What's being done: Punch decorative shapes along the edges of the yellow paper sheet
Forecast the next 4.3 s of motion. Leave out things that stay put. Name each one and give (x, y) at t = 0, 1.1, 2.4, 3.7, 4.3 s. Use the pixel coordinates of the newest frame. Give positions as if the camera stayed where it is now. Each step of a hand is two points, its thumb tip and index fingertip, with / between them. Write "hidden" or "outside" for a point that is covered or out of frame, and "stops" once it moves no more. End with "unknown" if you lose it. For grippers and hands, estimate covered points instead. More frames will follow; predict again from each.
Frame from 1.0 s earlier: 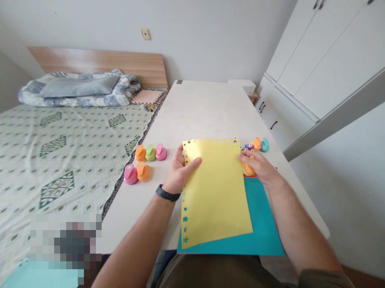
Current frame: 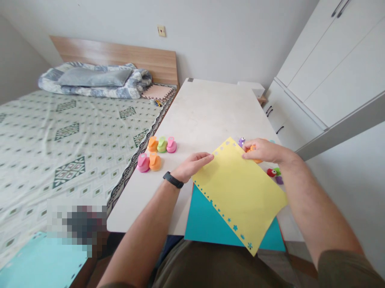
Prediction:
yellow paper sheet: (239, 192) (233, 192) stops
orange craft punch: (256, 154) (227, 146) (225, 151) (225, 155) (225, 155)
left hand: (215, 157)/(219, 163) (222, 165)/(222, 168) stops
right hand: (243, 158)/(248, 159) (224, 136)/(224, 139) (223, 151)/(220, 146) (227, 151)/(225, 148) (225, 150)/(225, 149)

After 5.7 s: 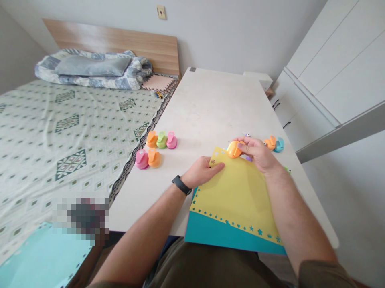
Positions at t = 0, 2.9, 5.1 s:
yellow paper sheet: (236, 194) (235, 207) hidden
orange craft punch: (235, 150) (236, 138) (164, 154)
left hand: (227, 166)/(226, 170) (229, 181)/(218, 184) unknown
right hand: (236, 144)/(233, 144) (243, 130)/(231, 140) (153, 151)/(161, 156)

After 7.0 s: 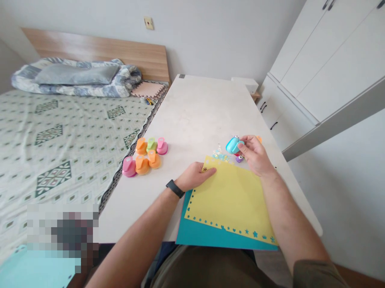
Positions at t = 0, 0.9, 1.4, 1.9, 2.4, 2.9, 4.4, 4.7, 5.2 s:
yellow paper sheet: (231, 199) (227, 193) (226, 191) (227, 193) (227, 196) stops
blue craft punch: (234, 145) (229, 149) (228, 150) (228, 151) (227, 154) (226, 161) stops
left hand: (218, 171)/(214, 178) (217, 167)/(216, 171) (215, 163)/(213, 170) (215, 164)/(214, 170) stops
right hand: (240, 144)/(242, 141) (234, 149)/(231, 142) (233, 150)/(230, 143) (232, 151)/(230, 144) (232, 153)/(229, 148) (230, 160)/(226, 154) (227, 164)/(224, 156) (227, 164)/(224, 156) (227, 161)/(223, 155)

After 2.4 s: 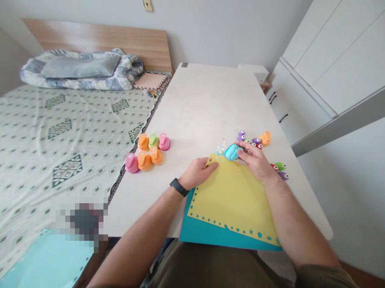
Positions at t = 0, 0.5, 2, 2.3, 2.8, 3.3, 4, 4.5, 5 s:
blue craft punch: (233, 152) (231, 159) stops
right hand: (238, 152)/(234, 145) (235, 159)/(231, 152) (233, 164)/(229, 154) (232, 163)/(229, 154) (232, 160)/(228, 152) stops

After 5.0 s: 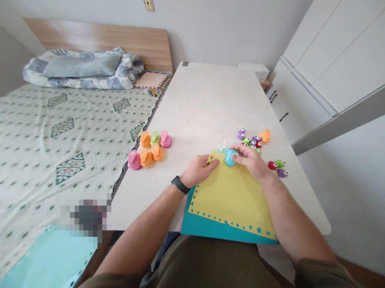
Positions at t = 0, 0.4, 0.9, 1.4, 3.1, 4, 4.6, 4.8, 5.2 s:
yellow paper sheet: (232, 193) (232, 193) (232, 194) (232, 199) (231, 203) (232, 202) (232, 205) (231, 206) (231, 208)
blue craft punch: (231, 158) (236, 152) (243, 146) (243, 143) (252, 141) (256, 142) (239, 147) (237, 146) (228, 141)
left hand: (221, 162)/(218, 168) (222, 162)/(219, 168) (222, 162)/(217, 169) (223, 169)/(213, 178) (226, 178)/(213, 182) (228, 182)/(216, 186) (227, 183)/(214, 187) (227, 183)/(214, 187) (226, 182)/(211, 184)
right hand: (232, 155)/(230, 150) (239, 149)/(237, 145) (248, 142)/(246, 138) (253, 138)/(246, 138) (262, 134)/(247, 140) (266, 133)/(250, 139) (247, 142)/(243, 142) (241, 144)/(241, 139) (231, 137)/(232, 136)

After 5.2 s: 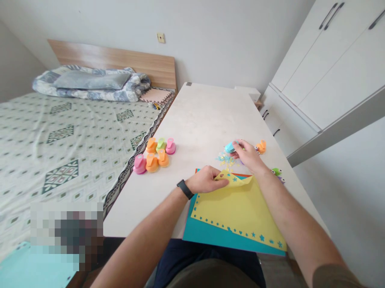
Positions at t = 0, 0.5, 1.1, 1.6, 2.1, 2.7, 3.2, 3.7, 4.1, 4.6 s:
yellow paper sheet: (236, 208) (238, 208) (237, 207) (237, 205) (238, 202) (244, 204) (243, 204) (241, 206) (239, 209) (229, 217)
blue craft punch: (230, 147) (234, 145) (231, 146) (232, 145) (232, 145) (232, 145) (232, 145) (232, 145) (217, 142) (178, 150)
left hand: (230, 183)/(216, 186) (228, 180)/(217, 185) (227, 179)/(216, 184) (227, 176)/(217, 183) (227, 173)/(218, 181) (229, 174)/(221, 181) (228, 175)/(223, 180) (226, 175)/(219, 181) (223, 175)/(217, 181) (223, 176)/(227, 165)
right hand: (233, 143)/(234, 143) (231, 142)/(235, 140) (233, 140)/(232, 140) (261, 140)/(264, 143) (267, 138)/(270, 141) (264, 137)/(261, 136) (266, 141)/(267, 144) (239, 138)/(244, 134) (217, 138)/(219, 134) (173, 146)/(177, 144)

